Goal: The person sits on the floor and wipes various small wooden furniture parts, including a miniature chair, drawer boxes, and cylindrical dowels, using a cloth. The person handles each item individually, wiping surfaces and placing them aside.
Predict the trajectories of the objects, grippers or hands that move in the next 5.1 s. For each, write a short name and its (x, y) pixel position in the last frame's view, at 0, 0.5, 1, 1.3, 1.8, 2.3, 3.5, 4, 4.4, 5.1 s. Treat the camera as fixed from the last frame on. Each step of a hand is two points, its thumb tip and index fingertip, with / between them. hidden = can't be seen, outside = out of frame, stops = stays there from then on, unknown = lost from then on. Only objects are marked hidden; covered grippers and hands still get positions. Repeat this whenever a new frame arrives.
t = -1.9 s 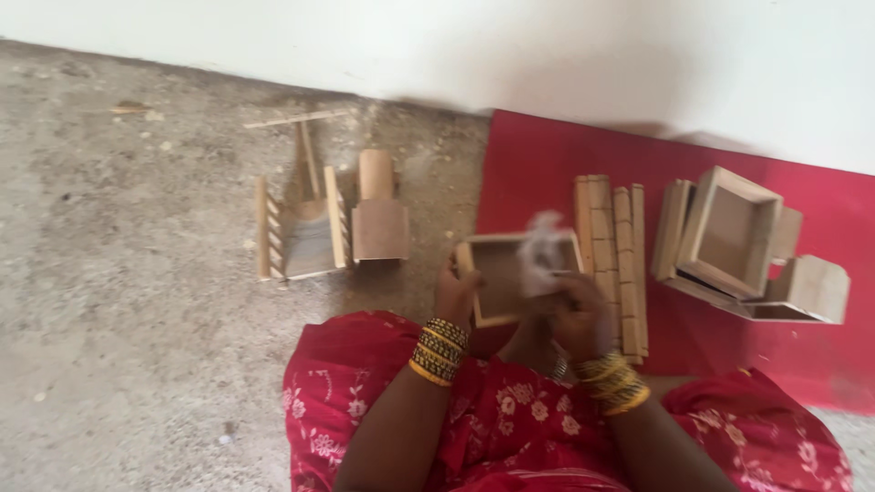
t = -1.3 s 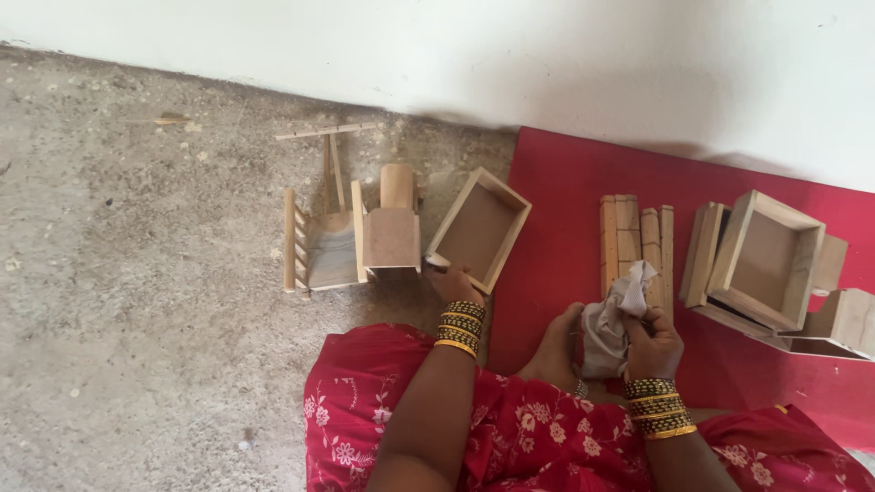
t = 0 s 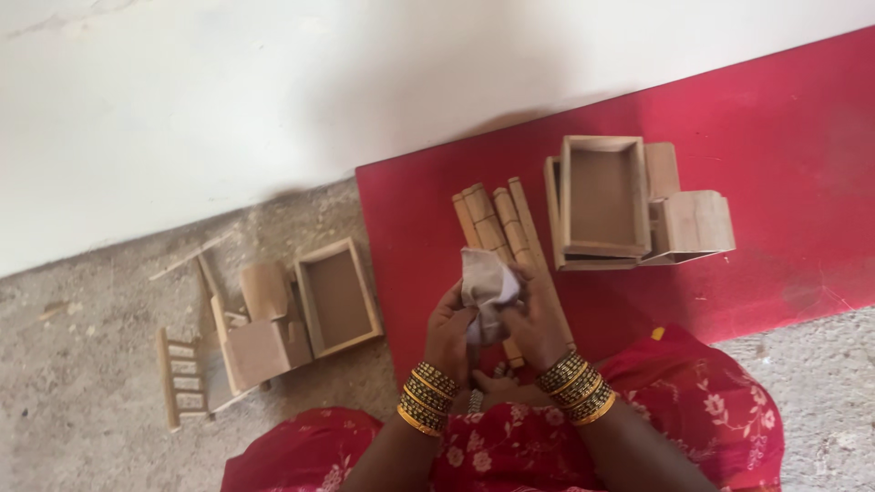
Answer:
light grey cloth: (485, 287) (634, 245) (686, 243) (636, 236) (476, 301) (474, 311) (557, 239) (502, 277) (511, 295) (561, 265)
shallow wooden drawer box: (604, 195) (604, 195) (586, 216) (553, 240) (487, 295) (490, 299) (505, 305) (520, 312) (533, 296) (513, 334)
left hand: (473, 301)/(486, 285) (540, 269)/(533, 248) (589, 279)/(577, 268) (492, 255)/(506, 267) (417, 306)/(456, 306) (425, 311)/(460, 306) (456, 314)/(478, 329) (472, 327)/(485, 338) (477, 325)/(488, 320) (448, 326)/(467, 352)
right hand: (499, 307)/(502, 275) (654, 252)/(645, 240) (709, 252)/(704, 241) (659, 243)/(651, 232) (461, 319)/(463, 293) (475, 330)/(485, 291) (541, 236)/(539, 232) (487, 311)/(482, 281) (478, 319)/(464, 291) (549, 236)/(538, 250)

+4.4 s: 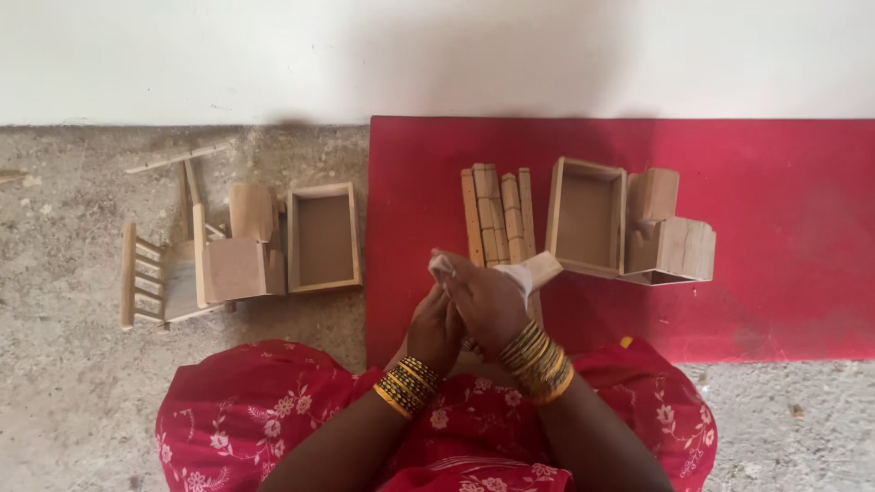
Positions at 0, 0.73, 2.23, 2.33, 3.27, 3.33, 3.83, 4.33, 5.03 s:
light grey cloth: (495, 277) (549, 260) (437, 292) (451, 305) (603, 214) (638, 213) (713, 235) (686, 234) (541, 217)
shallow wooden drawer box: (520, 280) (493, 313) (434, 320) (431, 319) (323, 225) (321, 226) stops
shallow wooden drawer box: (587, 216) (587, 216) (587, 216) (587, 216) (587, 216) (587, 216) (587, 216) (571, 234) (490, 264)
left hand: (457, 297)/(466, 296) (431, 289)/(441, 319) (420, 313)/(400, 267) (414, 311)/(393, 267) (342, 271)/(321, 274) (333, 272)/(315, 278) (517, 268)/(514, 230) (565, 285)/(553, 285) (422, 240)/(449, 233)
right hand: (457, 293)/(450, 263) (545, 230)/(530, 241) (441, 300)/(437, 285) (447, 298)/(447, 282) (616, 219)/(628, 201) (652, 222)/(659, 205) (729, 247)/(720, 225) (707, 248)/(697, 232) (514, 219)/(544, 194)

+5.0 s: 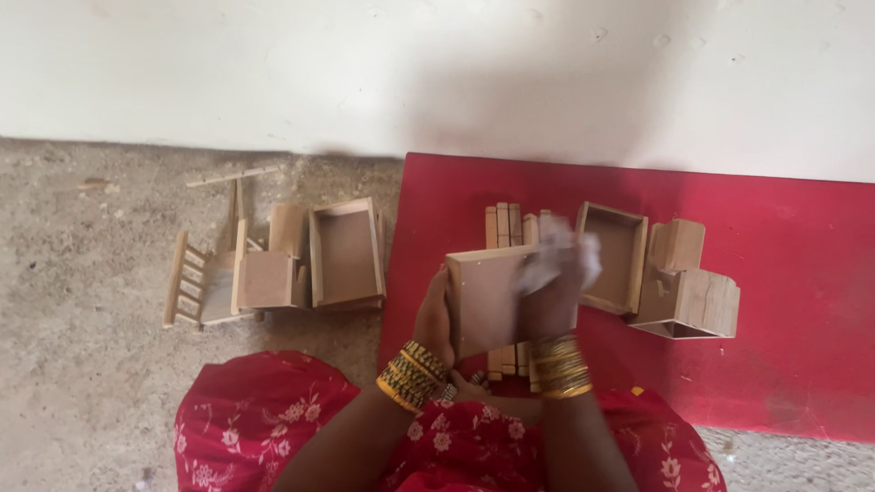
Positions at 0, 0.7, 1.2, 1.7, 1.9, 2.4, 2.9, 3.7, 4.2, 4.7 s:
light grey cloth: (558, 257) (572, 270) (539, 281) (579, 277) (591, 276) (477, 293) (486, 299) (526, 283) (575, 273) (671, 280)
shallow wooden drawer box: (503, 298) (508, 289) (502, 322) (486, 313) (487, 295) (470, 309) (480, 323) (357, 241) (353, 240) (344, 239)
left hand: (440, 269)/(469, 265) (439, 273)/(468, 267) (495, 324)/(491, 344) (422, 291)/(416, 290) (418, 283)/(410, 257) (445, 309)/(437, 268) (455, 323)/(449, 289) (355, 271)/(334, 279) (343, 278)/(319, 288) (492, 300)/(468, 263)
right hand: (531, 257)/(562, 235) (561, 271)/(588, 255) (545, 275)/(542, 263) (586, 261)/(571, 248) (613, 267)/(597, 255) (455, 305)/(455, 303) (481, 300)/(488, 298) (537, 279)/(535, 268) (591, 268)/(594, 256) (696, 286)/(704, 271)

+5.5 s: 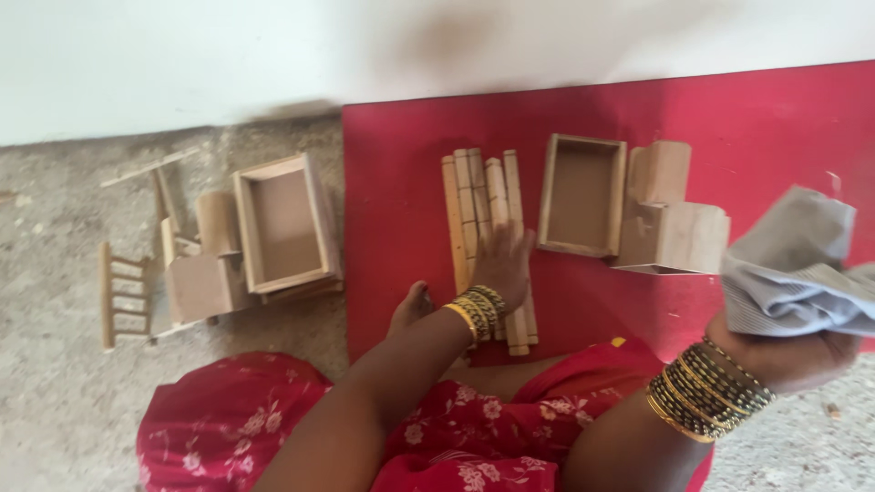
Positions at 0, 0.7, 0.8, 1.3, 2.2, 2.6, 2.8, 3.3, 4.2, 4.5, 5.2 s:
light grey cloth: (796, 273) (785, 270) (745, 248) (461, 229) (486, 261) (560, 206) (553, 233) (528, 199) (459, 260) (440, 263) (545, 225)
shallow wooden drawer box: (582, 194) (576, 208) (560, 201) (492, 239) (468, 254) (467, 312) (465, 302) (437, 281) (441, 300) (421, 288) (291, 205)
left hand: (520, 265)/(527, 227) (557, 254)/(555, 258) (535, 228)/(533, 232) (401, 229)/(444, 234) (396, 260)/(441, 266) (423, 298)/(429, 320) (407, 291)/(410, 308) (393, 258)/(385, 238) (413, 281)/(401, 254) (391, 271)/(377, 250) (268, 234)/(283, 260)
right hand: (861, 304)/(851, 279) (823, 286)/(818, 262) (780, 260)/(774, 237) (470, 234)/(486, 205) (469, 273)/(485, 236) (549, 209)/(555, 196) (527, 254)/(534, 218) (515, 214)/(511, 217) (472, 237)/(475, 246) (453, 267)/(456, 264) (548, 219)/(554, 207)

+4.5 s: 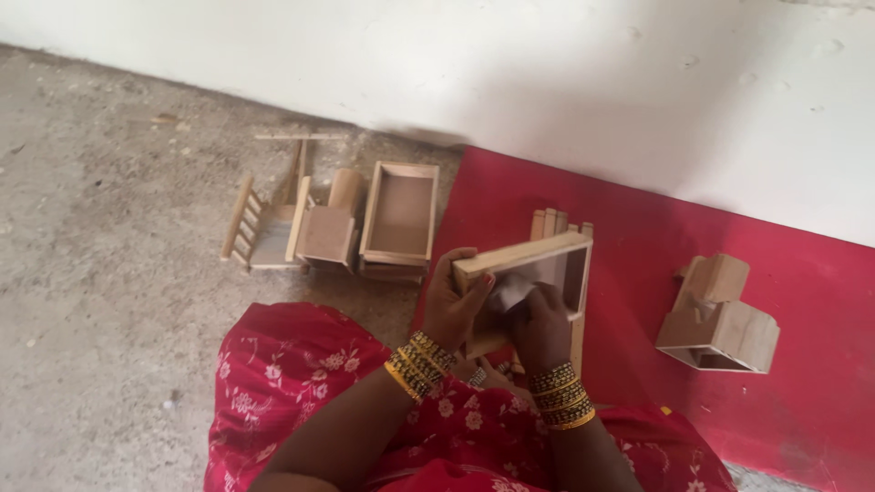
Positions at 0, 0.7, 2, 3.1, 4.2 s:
light grey cloth: (511, 291) (615, 288) (815, 400) (801, 378) (578, 292)
shallow wooden drawer box: (522, 290) (401, 203) stops
orange-tinted grooved wooden stick: (537, 225) (537, 225) (539, 288) (540, 266) (567, 296)
pale grooved wooden stick: (550, 224) (550, 224) (550, 224) (556, 265) (556, 262)
left hand: (485, 276)/(475, 257) (368, 220)/(362, 248) (532, 335)/(517, 304) (513, 343)/(516, 289) (532, 366)/(542, 354)
right hand: (522, 298)/(525, 297) (618, 284)/(627, 276) outside/(857, 408) (846, 389)/(830, 369) (566, 285)/(567, 285)

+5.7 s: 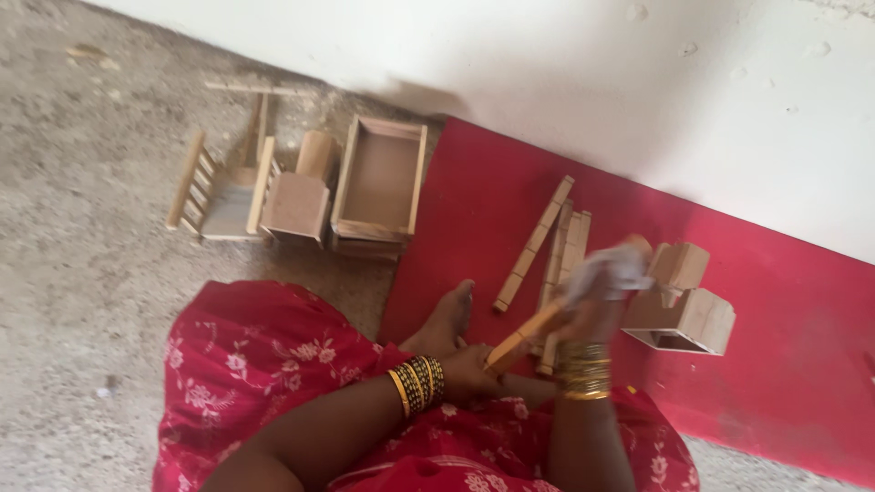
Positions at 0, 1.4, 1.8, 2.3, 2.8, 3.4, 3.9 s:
light grey cloth: (606, 275) (612, 286) (586, 278) (513, 288) (569, 291) (581, 291) (639, 290)
orange-tinted grooved wooden stick: (563, 305) (565, 313) (575, 287) (532, 257) (566, 295) (570, 301) (585, 272)
left hand: (494, 344)/(506, 348) (492, 347)/(474, 288) (510, 368)/(500, 355) (492, 340)/(471, 286) (490, 370)/(468, 285) (468, 300)/(486, 331) (492, 352)/(488, 299)
right hand: (593, 271)/(583, 271) (614, 281)/(586, 271) (592, 273)/(574, 271) (521, 279)/(502, 278) (578, 285)/(556, 280) (594, 284)/(571, 275) (664, 282)/(634, 270)

